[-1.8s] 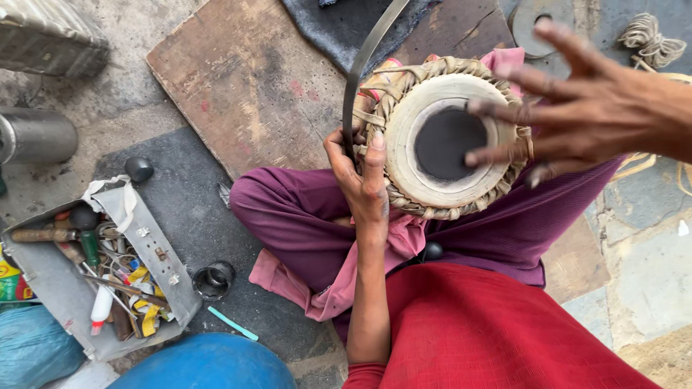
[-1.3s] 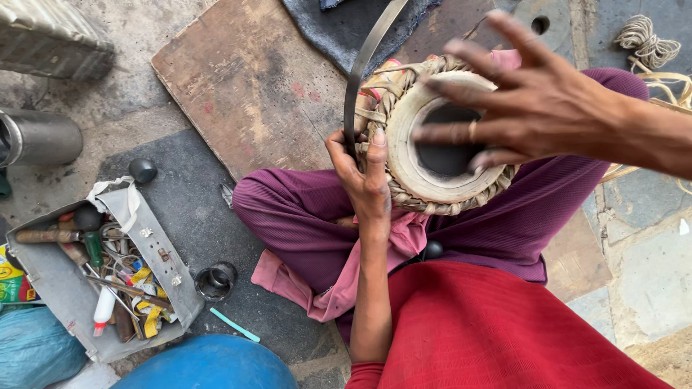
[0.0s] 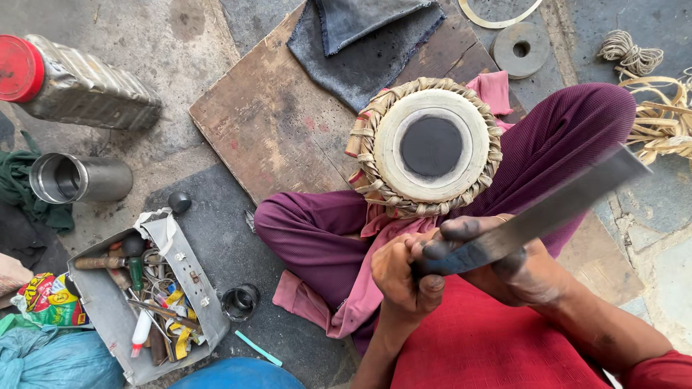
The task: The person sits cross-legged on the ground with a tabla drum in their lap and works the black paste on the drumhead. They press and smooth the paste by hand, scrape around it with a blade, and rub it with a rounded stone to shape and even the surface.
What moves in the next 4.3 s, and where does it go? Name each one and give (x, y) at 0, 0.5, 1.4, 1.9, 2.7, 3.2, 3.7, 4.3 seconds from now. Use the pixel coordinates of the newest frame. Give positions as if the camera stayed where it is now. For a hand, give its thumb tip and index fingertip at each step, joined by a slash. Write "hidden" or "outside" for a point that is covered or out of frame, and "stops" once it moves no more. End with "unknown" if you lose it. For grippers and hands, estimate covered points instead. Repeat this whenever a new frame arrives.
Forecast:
tabla drum: (429, 148) (429, 148) (429, 148) (429, 148) (429, 148) (402, 153) (385, 177) (376, 162)
long metal scraping blade: (535, 216) (491, 192) (403, 189) (585, 117) (462, 48) stops
left hand: (439, 281)/(419, 256) (430, 265)/(409, 257) (403, 239)/(379, 224) (294, 166)/(308, 176) (306, 132)/(287, 121) (491, 140)/(465, 83) (424, 134)/(398, 80) (448, 168)/(444, 97)
right hand: (499, 255)/(442, 227) (494, 227)/(456, 220) (420, 232)/(421, 224) (625, 86)/(605, 98) (499, 64)/(477, 57) (495, 119)/(465, 99) (440, 134)/(434, 117) (441, 136)/(446, 109)

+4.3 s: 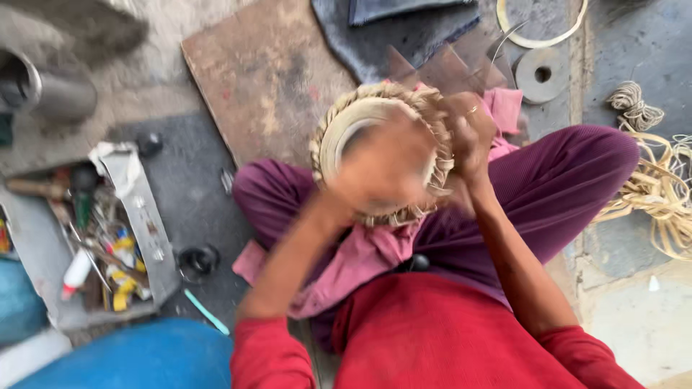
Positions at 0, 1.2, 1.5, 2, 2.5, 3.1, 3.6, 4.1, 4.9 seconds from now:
tabla drum: (381, 153) (442, 153) (443, 159) (429, 161) (423, 164) (426, 180) (423, 180) (421, 185) (434, 189)
rounded black polishing stone: (417, 263) (397, 276) (591, 187) (527, 130) (456, 66) (455, 76) (454, 84) (453, 90) hidden
left hand: (442, 174)/(456, 102) (520, 218)/(528, 147) (529, 181)/(522, 96) (492, 134)/(486, 91) (566, 198)/(570, 103) (543, 160)/(535, 58) (555, 217)/(561, 130) (532, 240)/(530, 163) (517, 160)/(517, 104)
right hand: (442, 140)/(452, 114) (403, 285)/(404, 260) (595, 159)/(569, 167) (429, 64)/(427, 63) (423, 70)/(418, 74) (434, 89)/(427, 74) (429, 82)/(424, 84) (430, 94)/(422, 98) (449, 87)/(437, 82)

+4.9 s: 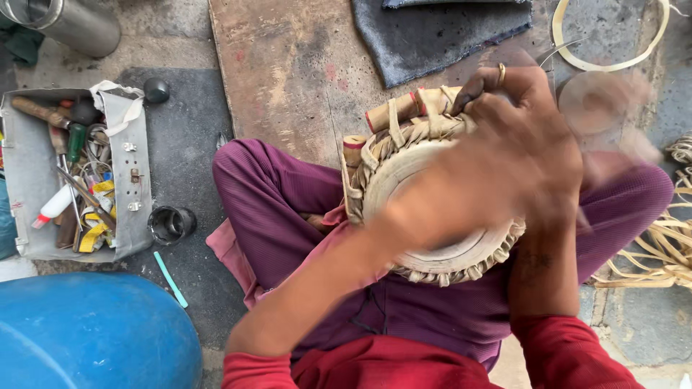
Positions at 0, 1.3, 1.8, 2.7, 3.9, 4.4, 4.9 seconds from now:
tabla drum: (438, 200) (441, 156) (458, 156) stops
rounded black polishing stone: hidden (569, 56) (567, 156) (552, 325) (554, 299) (548, 302) (633, 235)
left hand: (543, 193)/(557, 131) (359, 126)/(375, 85) (437, 198)/(420, 150) (518, 304)/(569, 370) (494, 260)/(493, 151) (435, 275)/(462, 215) (400, 153)/(408, 111)
right hand: (481, 96)/(470, 89) (607, 57)/(594, 25) (612, 171)/(623, 128) (664, 289)/(618, 276) (601, 306)/(599, 300) (555, 288)/(559, 289) (657, 243)/(635, 241)

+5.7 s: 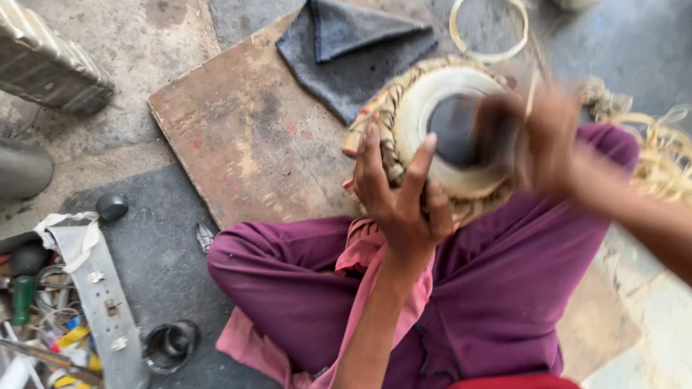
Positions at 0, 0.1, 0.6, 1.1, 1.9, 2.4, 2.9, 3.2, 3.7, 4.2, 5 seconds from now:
tabla drum: (449, 135) (456, 130) (468, 117) (461, 115) (482, 130) (478, 138) (477, 134) (474, 135) (477, 134) (483, 132) (470, 135)
rounded black polishing stone: (500, 140) (514, 72) (503, 116) (492, 135) hidden hidden hidden hidden hidden (472, 65) hidden
left hand: (431, 178)/(429, 135) (440, 173)/(435, 130) (471, 163)/(459, 125) (467, 159)/(457, 120) (454, 190)/(429, 173) (447, 198)/(419, 184) (458, 193)/(419, 169) (452, 192)/(418, 169) (458, 189)/(426, 168) (457, 183)/(428, 172) (458, 187)/(423, 176)
right hand: (517, 133)/(504, 101) (535, 80)/(520, 61) (554, 53)/(505, 66) (537, 58)/(495, 62) (504, 38)/(484, 49) (463, 31)/(457, 25) (451, 32)/(456, 26) (446, 73)/(438, 57) (469, 40)/(461, 18) (467, 32)/(467, 13) (465, 70)/(450, 61)

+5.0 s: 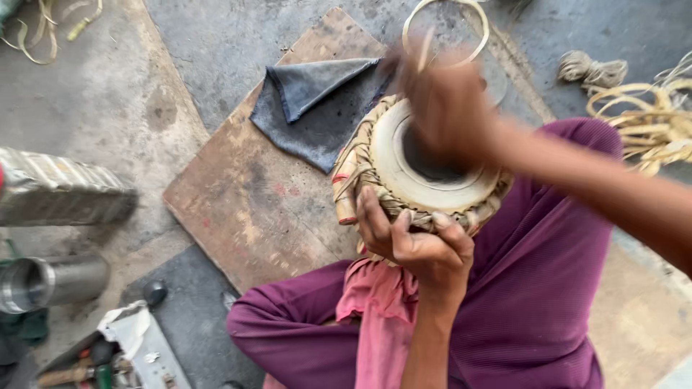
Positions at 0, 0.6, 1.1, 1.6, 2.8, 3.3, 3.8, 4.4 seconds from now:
tabla drum: (432, 162) (427, 163) (431, 159) (430, 166) (408, 181) (410, 208) (403, 213) (403, 213)
rounded black polishing stone: hidden hidden hidden hidden hidden (572, 231) (582, 194) (578, 241)
left hand: (446, 206)/(406, 205) (441, 210)/(402, 204) (439, 211)/(400, 199) (444, 221)/(401, 206) (403, 258)/(371, 251) (416, 274)/(384, 232) (470, 267)/(410, 209) (488, 182)/(454, 103)
right hand: (414, 98)/(400, 92) (433, 93)/(411, 85) (406, 105)/(407, 102) (455, 24)/(445, 28) (408, 260)/(416, 231) (588, 180)/(602, 173) (605, 175)/(593, 181) (571, 219)/(574, 218)

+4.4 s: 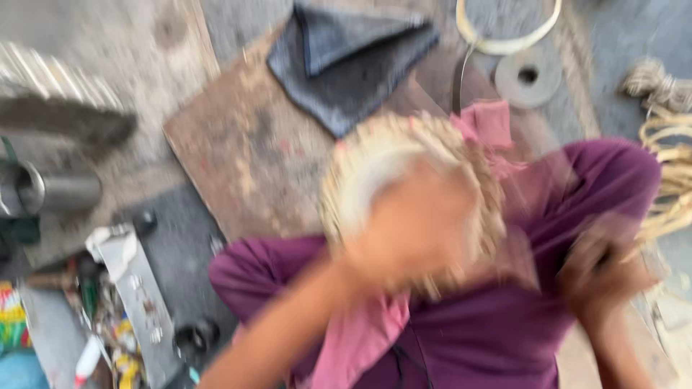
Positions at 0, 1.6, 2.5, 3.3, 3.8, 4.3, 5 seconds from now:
tabla drum: (411, 203) (411, 203) (351, 144) (356, 197) (367, 191) (392, 177) (376, 204)
rounded black polishing stone: (578, 259) (379, 230) (251, 126) hidden hidden hidden (291, 104)
left hand: (510, 192)/(500, 96) (430, 219)/(370, 183) (285, 111)/(292, 116) (310, 143)/(301, 141) (308, 146)/(301, 146) (436, 169)/(427, 169) (307, 100)/(302, 105)
right hand: (580, 237)/(583, 236) (609, 101)/(530, 65) (421, 85)/(406, 76) (423, 125)/(406, 112) (451, 121)/(431, 113) (510, 105)/(477, 95) (474, 140)/(454, 126)

